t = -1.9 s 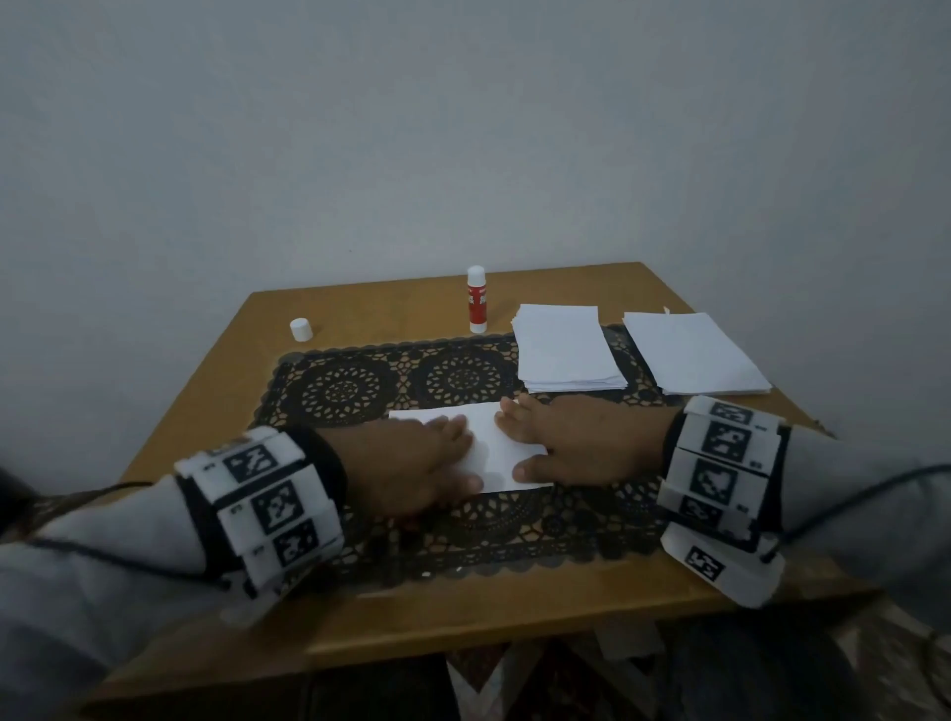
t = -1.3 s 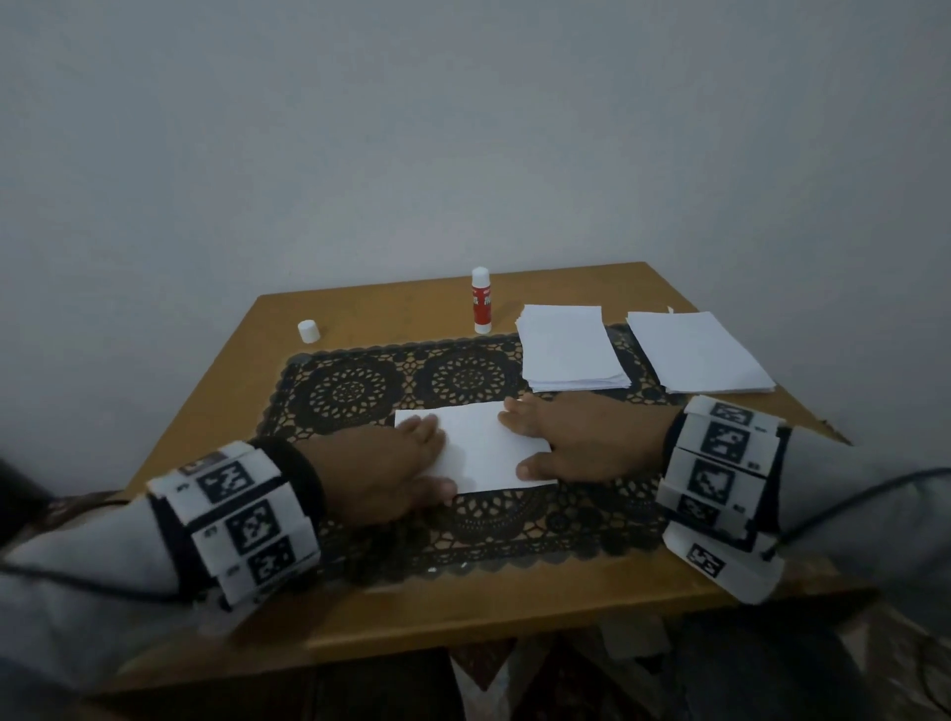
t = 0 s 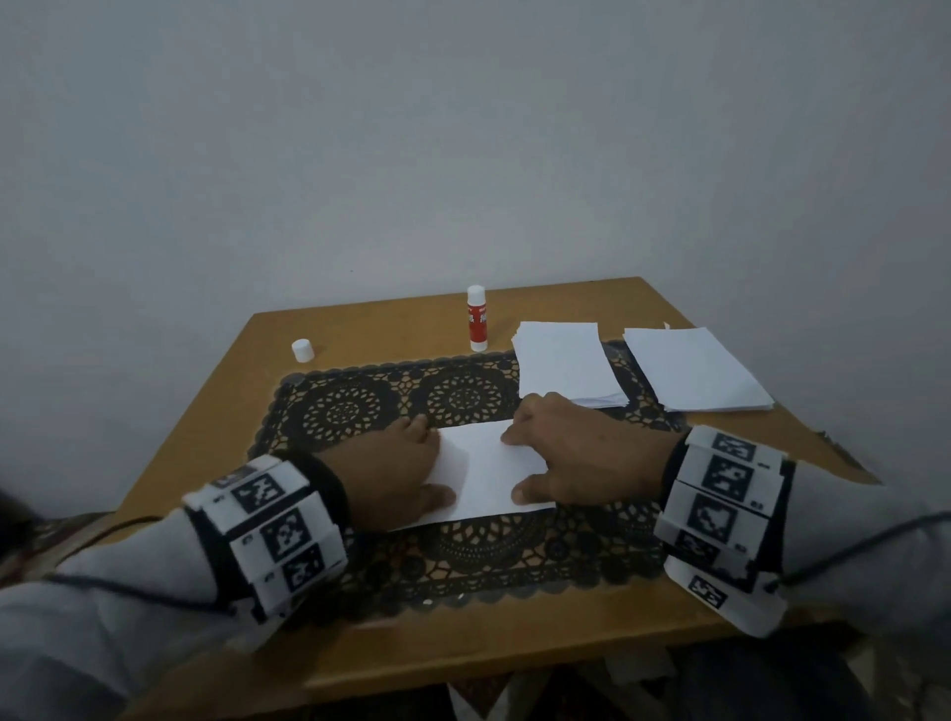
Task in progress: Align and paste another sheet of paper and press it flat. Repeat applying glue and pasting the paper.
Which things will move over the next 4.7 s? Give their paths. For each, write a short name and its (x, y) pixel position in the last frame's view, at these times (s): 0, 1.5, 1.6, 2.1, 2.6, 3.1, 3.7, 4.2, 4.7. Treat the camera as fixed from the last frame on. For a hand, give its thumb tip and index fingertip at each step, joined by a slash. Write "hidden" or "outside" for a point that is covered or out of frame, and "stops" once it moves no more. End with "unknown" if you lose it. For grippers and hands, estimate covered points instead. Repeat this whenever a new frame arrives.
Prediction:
white double-layer paper sheet: (475, 471) (307, 395) (294, 399) (296, 414) (307, 411) stops
left hand: (454, 484)/(439, 426) (247, 386)/(244, 365) (239, 413)/(231, 373) (255, 424)/(258, 411) (374, 378)/(380, 379) (571, 394)/(562, 376) (572, 397)/(565, 376) (579, 402)/(572, 375) (572, 370)/(570, 376)
right hand: (505, 491)/(506, 436) (390, 385)/(393, 399) (371, 388)/(375, 402) (366, 398)/(379, 408) (533, 369)/(562, 380) (607, 360)/(616, 367) (637, 348)/(644, 360) (614, 358)/(618, 365) (616, 360)/(618, 365)

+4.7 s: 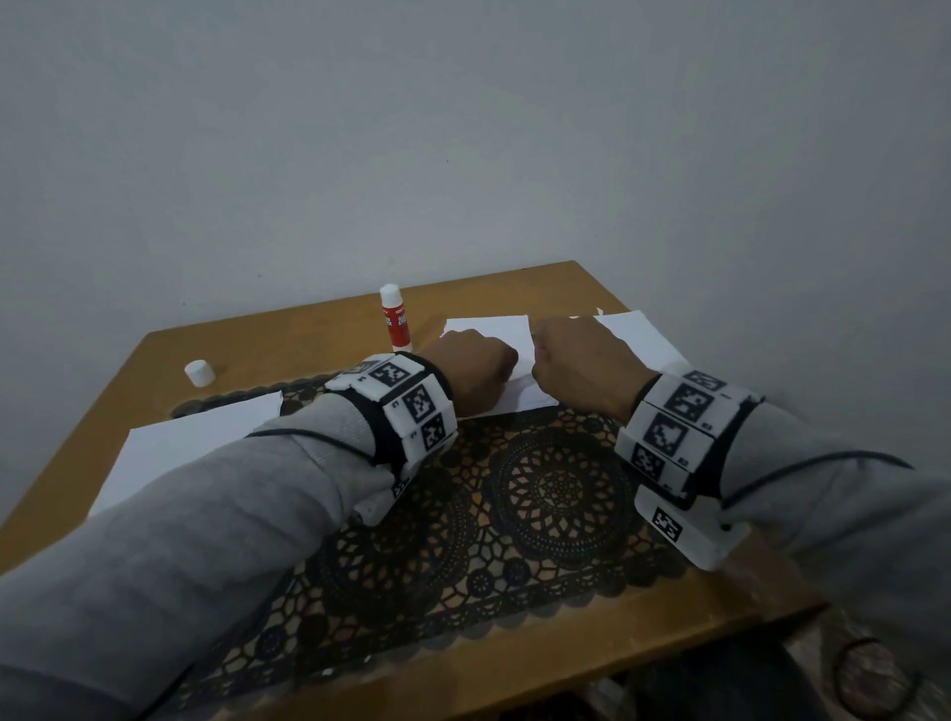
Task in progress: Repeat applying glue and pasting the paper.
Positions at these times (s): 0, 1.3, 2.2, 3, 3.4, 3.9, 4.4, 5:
white paper sheet: (510, 357) (407, 484) (399, 519) (398, 518) (400, 520) (409, 516) (418, 516) (422, 514)
red and white glue stick: (395, 317) (395, 317) (397, 318) (322, 448) (334, 449) (433, 428) (465, 424) (452, 436)
left hand: (500, 371)/(499, 377) (295, 525)/(319, 525) (291, 525)/(340, 526) (319, 624)/(363, 533) (322, 610)/(363, 535) (348, 561)/(395, 503) (395, 552)/(434, 477) (390, 554)/(427, 482)
right hand: (545, 357)/(547, 361) (539, 382)/(554, 381) (383, 339)/(399, 328) (291, 462)/(316, 452) (314, 459)/(329, 450) (405, 437)/(426, 429) (442, 430)/(466, 425) (431, 437)/(448, 441)

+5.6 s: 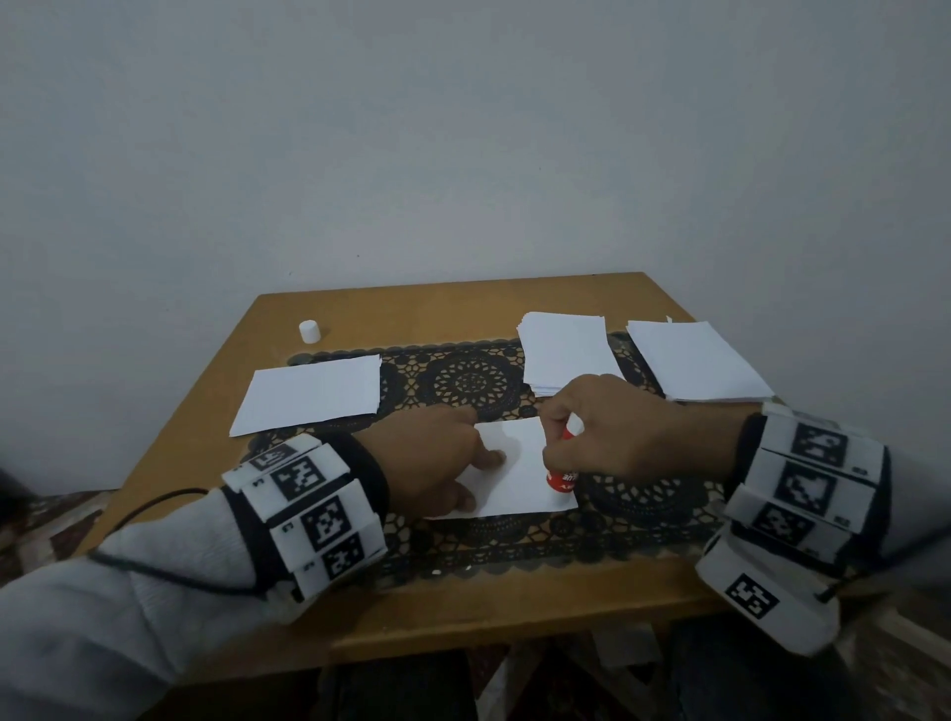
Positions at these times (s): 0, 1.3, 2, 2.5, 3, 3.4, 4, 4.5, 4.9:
white paper sheet: (501, 468) (493, 466) (456, 449) (457, 469) (458, 471) (459, 469) (449, 455) (464, 447) (476, 456)
red and white glue stick: (563, 458) (601, 420) (583, 404) (503, 379) (492, 414) (498, 457) (512, 488) (566, 376) (528, 386)
left hand: (486, 494)/(514, 444) (494, 490)/(497, 428) (457, 429)/(509, 399) (456, 467)/(457, 418) (458, 467)/(456, 420) (455, 466)/(456, 420) (431, 389)/(457, 376) (417, 442)/(456, 433) (432, 462)/(467, 435)
right hand: (534, 452)/(554, 461) (579, 399)/(587, 418) (565, 389)/(571, 403) (481, 381)/(494, 382) (475, 412)/(492, 416) (473, 457)/(490, 459) (486, 484)/(496, 489) (549, 372)/(560, 381) (511, 388)/(523, 392)

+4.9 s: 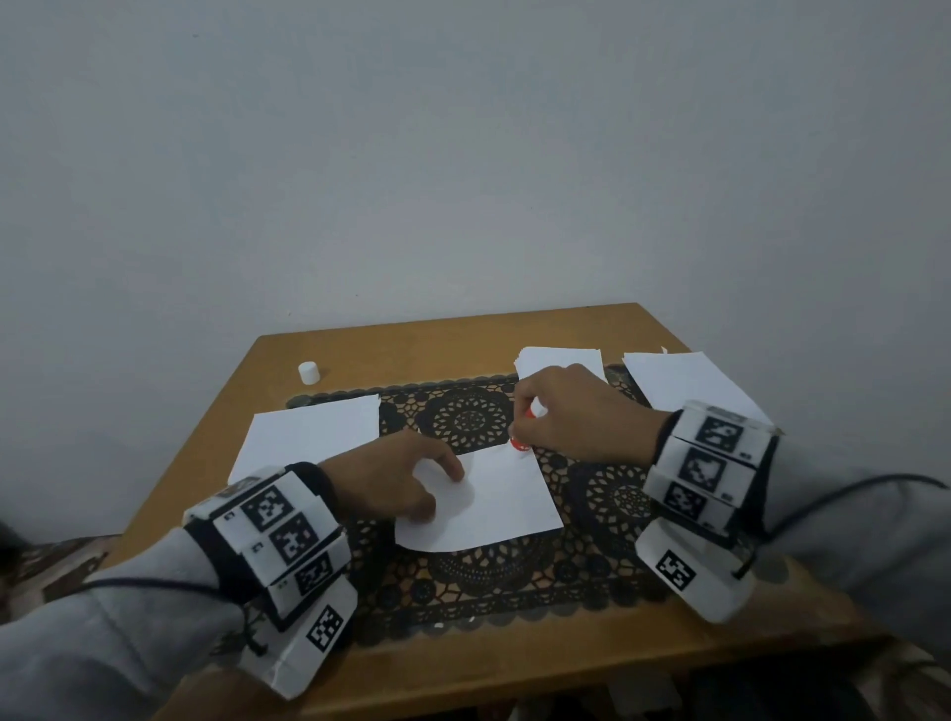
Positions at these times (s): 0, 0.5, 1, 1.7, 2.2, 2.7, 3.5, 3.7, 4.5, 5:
red and white glue stick: (526, 427) (528, 446) (573, 481) (483, 325) (471, 342) stops
left hand: (433, 505)/(467, 476) (452, 507)/(475, 472) (454, 515)/(476, 472) (460, 512)/(480, 470) (463, 510)/(481, 467) (463, 513)/(484, 466) (458, 517)/(480, 473) stops
right hand: (510, 427)/(522, 431) (508, 447)/(527, 451) (547, 481)/(572, 485) (472, 339)/(484, 330) (465, 355)/(477, 339) (578, 356)/(580, 344) (669, 425)/(668, 406) (666, 420)/(667, 405) (658, 423)/(675, 412) (666, 412)/(676, 409)

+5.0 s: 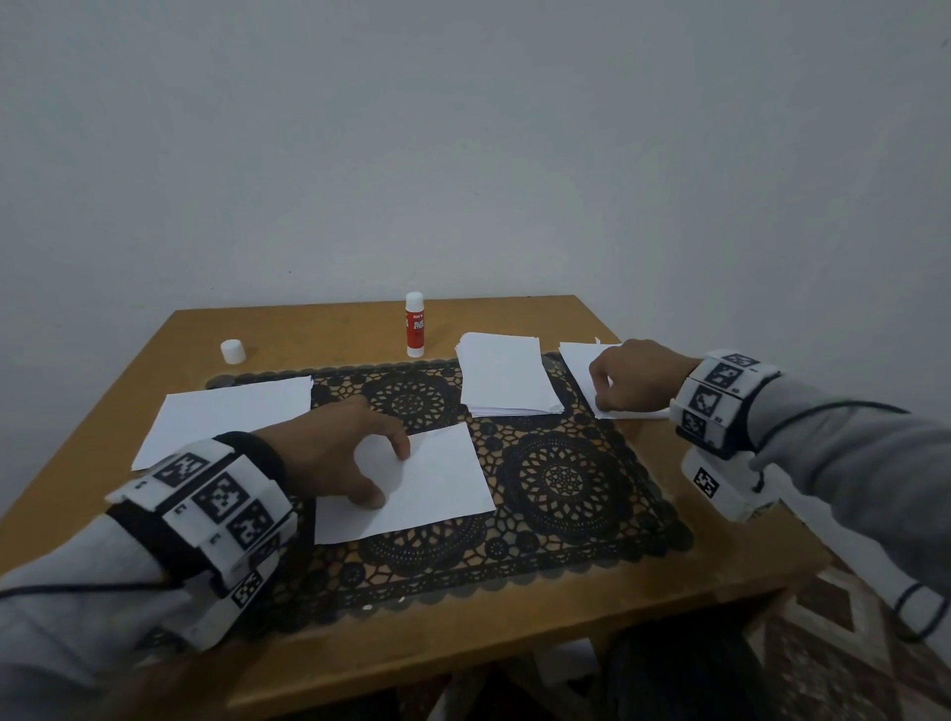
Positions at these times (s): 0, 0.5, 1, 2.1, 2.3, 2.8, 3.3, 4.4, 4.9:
white paper sheet: (403, 483) (403, 482) (402, 482) (401, 481) (401, 481) (402, 481) (399, 526) stops
white paper sheet: (591, 370) (605, 375) (606, 375) (609, 372) (610, 370) (648, 354) (475, 352) (393, 469) (391, 479)
left hand: (394, 500)/(413, 455) (391, 501)/(413, 454) (392, 498)/(412, 455) (391, 501)/(410, 457) (391, 501)/(409, 454) (391, 497)/(405, 452) (389, 383)/(389, 352) (332, 465)/(311, 490) (336, 476)/(316, 499)
right hand: (596, 398)/(606, 395) (605, 380)/(636, 388) (616, 388)/(633, 394) (600, 374)/(632, 381) (607, 365)/(634, 372) (644, 326)/(652, 331) (531, 300)/(540, 314) (458, 449)/(484, 458) (458, 453)/(485, 460)

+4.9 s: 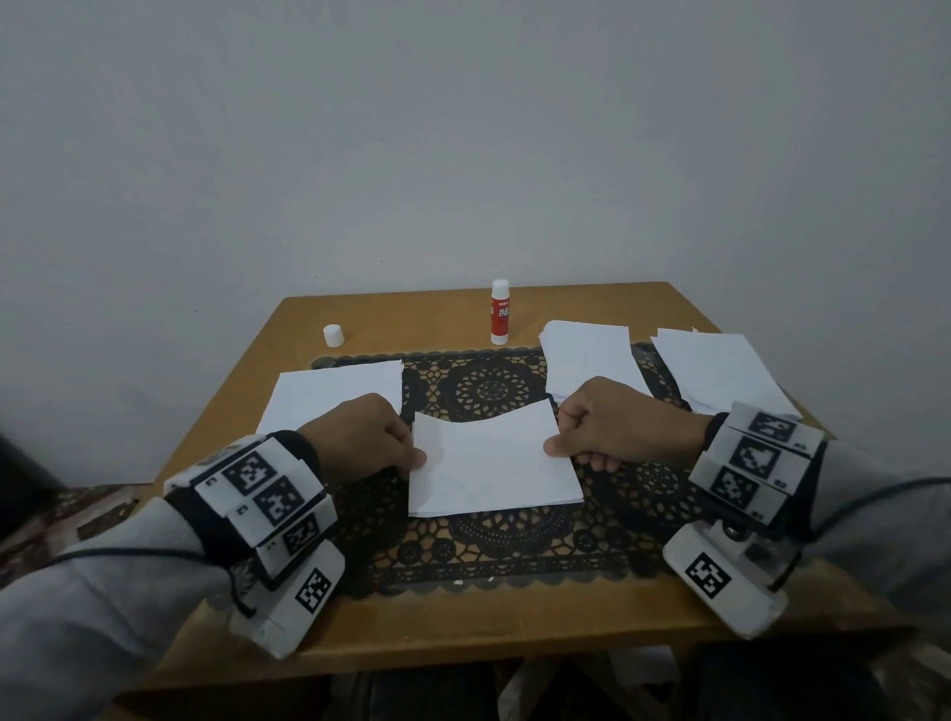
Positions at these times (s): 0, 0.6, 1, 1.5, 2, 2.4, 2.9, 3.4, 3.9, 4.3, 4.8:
left hand: (427, 456)/(411, 476) (431, 458)/(413, 475) (440, 465)/(432, 426) (446, 481)/(457, 424) (448, 482)/(456, 422) (458, 488)/(459, 423) (500, 503)/(509, 444) (472, 459)/(496, 414) (484, 551)/(496, 477) (464, 575)/(452, 475) (455, 488)/(452, 418)
right hand: (544, 442)/(571, 451) (543, 445)/(573, 451) (540, 448)/(561, 432) (490, 510)/(504, 426) (503, 530)/(497, 445) (530, 485)/(511, 423) (525, 492)/(523, 445) (524, 490)/(529, 445) (524, 492)/(527, 444) (524, 492)/(526, 445) (531, 483)/(528, 457)

